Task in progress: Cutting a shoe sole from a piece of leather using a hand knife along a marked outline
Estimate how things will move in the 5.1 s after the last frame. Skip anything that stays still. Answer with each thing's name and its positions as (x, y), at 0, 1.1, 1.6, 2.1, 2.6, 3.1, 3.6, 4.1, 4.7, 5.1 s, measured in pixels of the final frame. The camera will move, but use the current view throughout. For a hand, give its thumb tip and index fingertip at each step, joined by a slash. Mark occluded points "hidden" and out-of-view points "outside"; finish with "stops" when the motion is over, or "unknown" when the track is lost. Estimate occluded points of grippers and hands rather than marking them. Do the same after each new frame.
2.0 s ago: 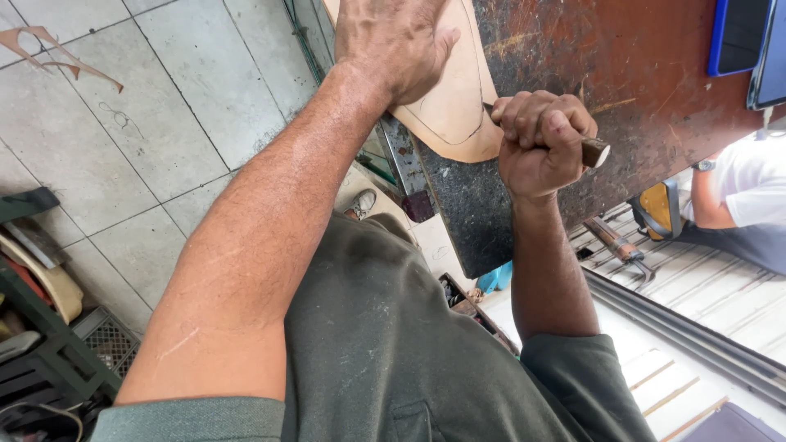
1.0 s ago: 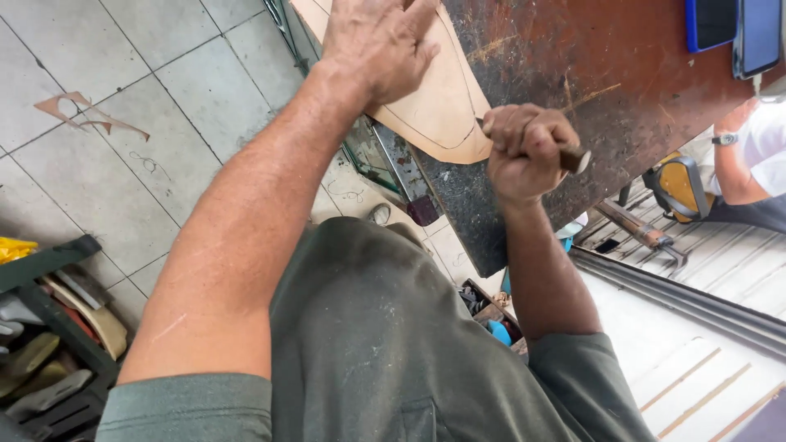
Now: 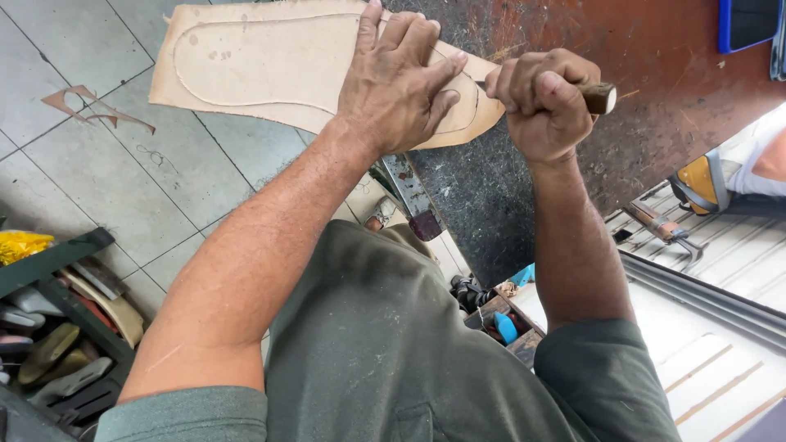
tan leather piece with sole outline: (322, 68) (329, 70) (331, 74) (329, 72) (325, 80) (320, 88) (405, 148) (402, 135) stops
hand knife with brown handle: (587, 96) (569, 141) (561, 157) (544, 170) (527, 186) (573, 113) outside outside outside outside
right hand: (541, 77)/(537, 105) (541, 107)/(529, 128) (529, 120)/(521, 140) (524, 128)/(512, 148) (513, 142)/(499, 161) (532, 87)/(528, 119) outside outside/(506, 2) outside/(514, 15) outside/(516, 23)

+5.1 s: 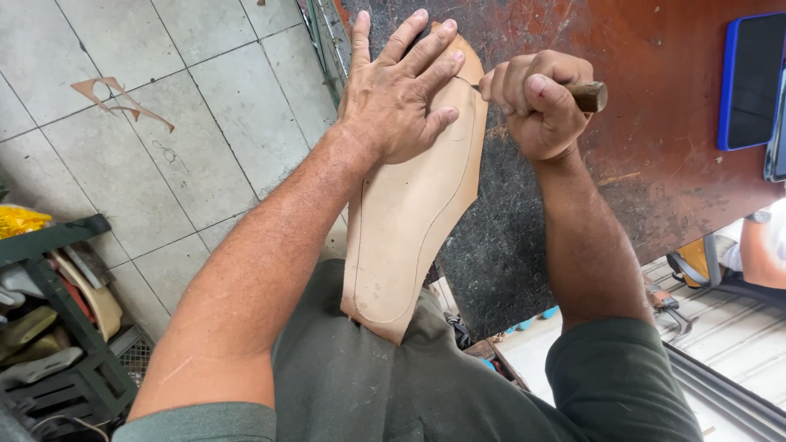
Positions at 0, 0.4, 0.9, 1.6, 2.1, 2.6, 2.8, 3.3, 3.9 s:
tan leather piece with sole outline: (413, 184) (412, 182) (413, 184) (412, 181) (411, 182) (409, 182) (427, 179) (433, 160) (432, 159)
hand knife with brown handle: (575, 96) (575, 103) (573, 117) (560, 138) (554, 164) (550, 175) (563, 119) (550, 59) (551, 80)
left hand: (459, 113)/(461, 52) (459, 111)/(461, 53) (460, 111)/(462, 52) (457, 106)/(459, 52) (457, 104)/(460, 48) (451, 100)/(463, 49) (430, 90)/(437, 50) (444, 74)/(444, 34) (442, 65)/(443, 29)
right hand: (527, 78)/(529, 106) (527, 85)/(528, 112) (537, 91)/(527, 121) (527, 103)/(518, 132) (523, 130)/(514, 153) (525, 140)/(515, 164) (535, 89)/(524, 120) (510, 40)/(511, 72) (508, 57)/(506, 90)

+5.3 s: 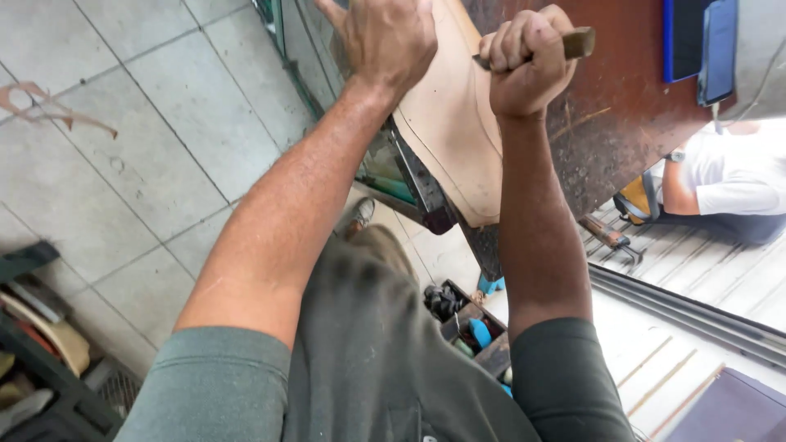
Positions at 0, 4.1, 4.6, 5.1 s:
hand knife with brown handle: (566, 45) (620, 168) (613, 207) (612, 132)
right hand: (534, 23)/(530, 52) (586, 159)/(583, 176) (577, 183)/(573, 203) (581, 126)/(578, 146)

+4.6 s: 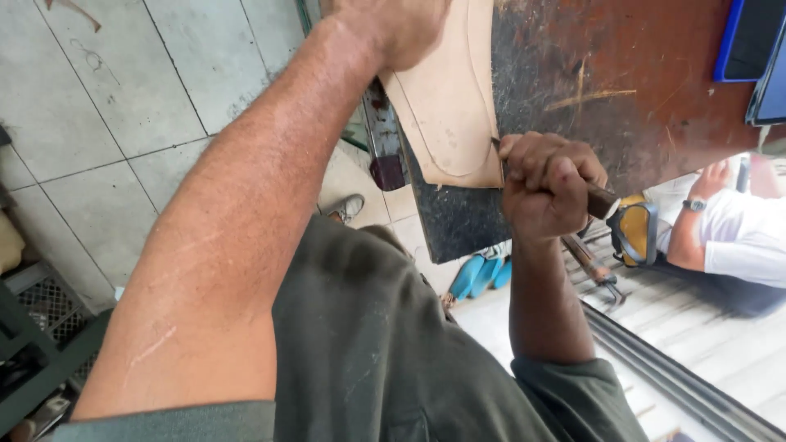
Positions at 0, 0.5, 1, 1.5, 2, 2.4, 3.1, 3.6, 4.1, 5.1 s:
tan leather piece with sole outline: hidden hidden outside outside outside outside (307, 58) (318, 61) (317, 61) (311, 60)
hand knife with brown handle: (592, 196) (620, 93) (618, 61) (617, 86) (612, 117) (597, 132) (605, 44) (603, 92) (580, 129) (552, 171)
right hand: (555, 154)/(544, 181) (582, 76)/(571, 106) (568, 45)/(562, 79) (574, 53)/(561, 88) (575, 82)/(559, 112) (567, 95)/(551, 126) (560, 25)/(550, 62) (560, 60)/(545, 92) (555, 82)/(535, 116) (540, 122)/(521, 146)

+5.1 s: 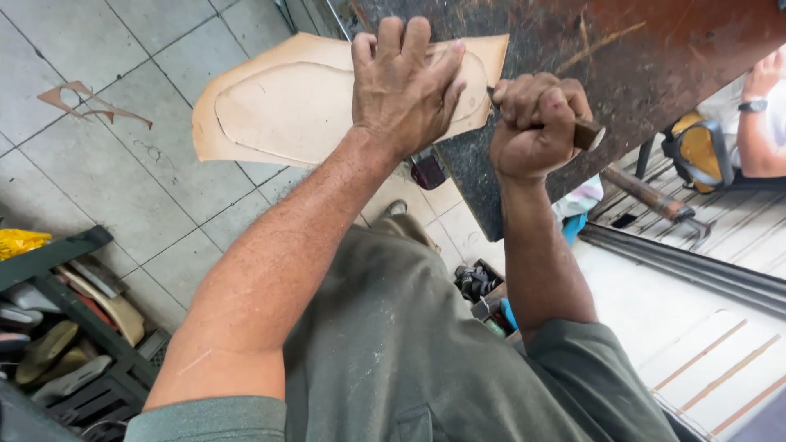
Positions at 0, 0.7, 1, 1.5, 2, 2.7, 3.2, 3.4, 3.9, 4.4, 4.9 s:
tan leather piece with sole outline: (340, 101) (416, 161) (416, 156) (414, 146) stops
hand knife with brown handle: (576, 130) outside outside outside outside (582, 22) (588, 67) (610, 62) (595, 33) (578, 48) (574, 64)
left hand: (466, 74)/(453, 38) (438, 90)/(407, 38) (459, 79)/(434, 29) (458, 55)/outside (459, 54)/outside (461, 54)/(453, 2) (458, 58)/(452, 2) (457, 59)/(451, 1) (455, 59)/(453, 6) (456, 59)/(452, 4) (457, 55)/outside
right hand: (552, 91)/(540, 116) outside outside outside/(526, 16) outside/(528, 22) (535, 6)/(532, 41) (551, 38)/(543, 71) (578, 27)/(566, 62) (559, 9)/(547, 42) (538, 21)/(528, 55) (540, 32)/(529, 64)

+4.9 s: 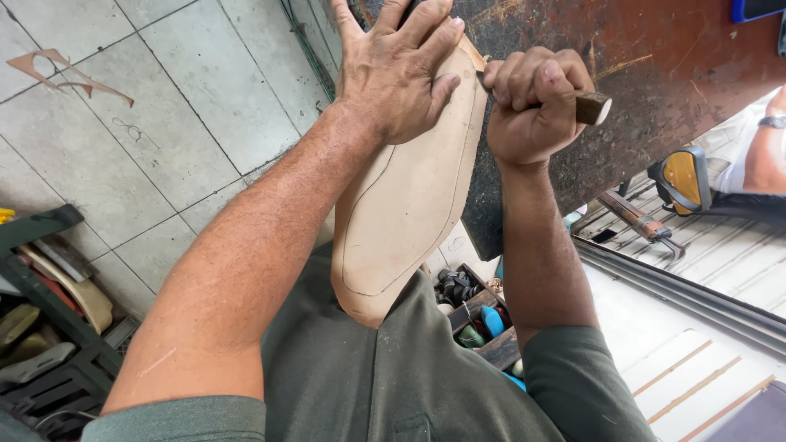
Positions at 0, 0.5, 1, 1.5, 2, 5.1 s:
tan leather piece with sole outline: (409, 169) (409, 170) (418, 134) (447, 110) (449, 106) (447, 74)
hand knife with brown handle: (580, 106) (565, 134) outside outside outside (603, 45)
left hand: (460, 80)/(457, 23) (460, 79)/(458, 23) (390, 115)/(366, 60) (434, 56)/(429, 27) (453, 30)/outside outside/(394, 6)
right hand: (548, 71)/(533, 100) (543, 92)/(527, 116) outside outside outside (562, 23)/(552, 58)

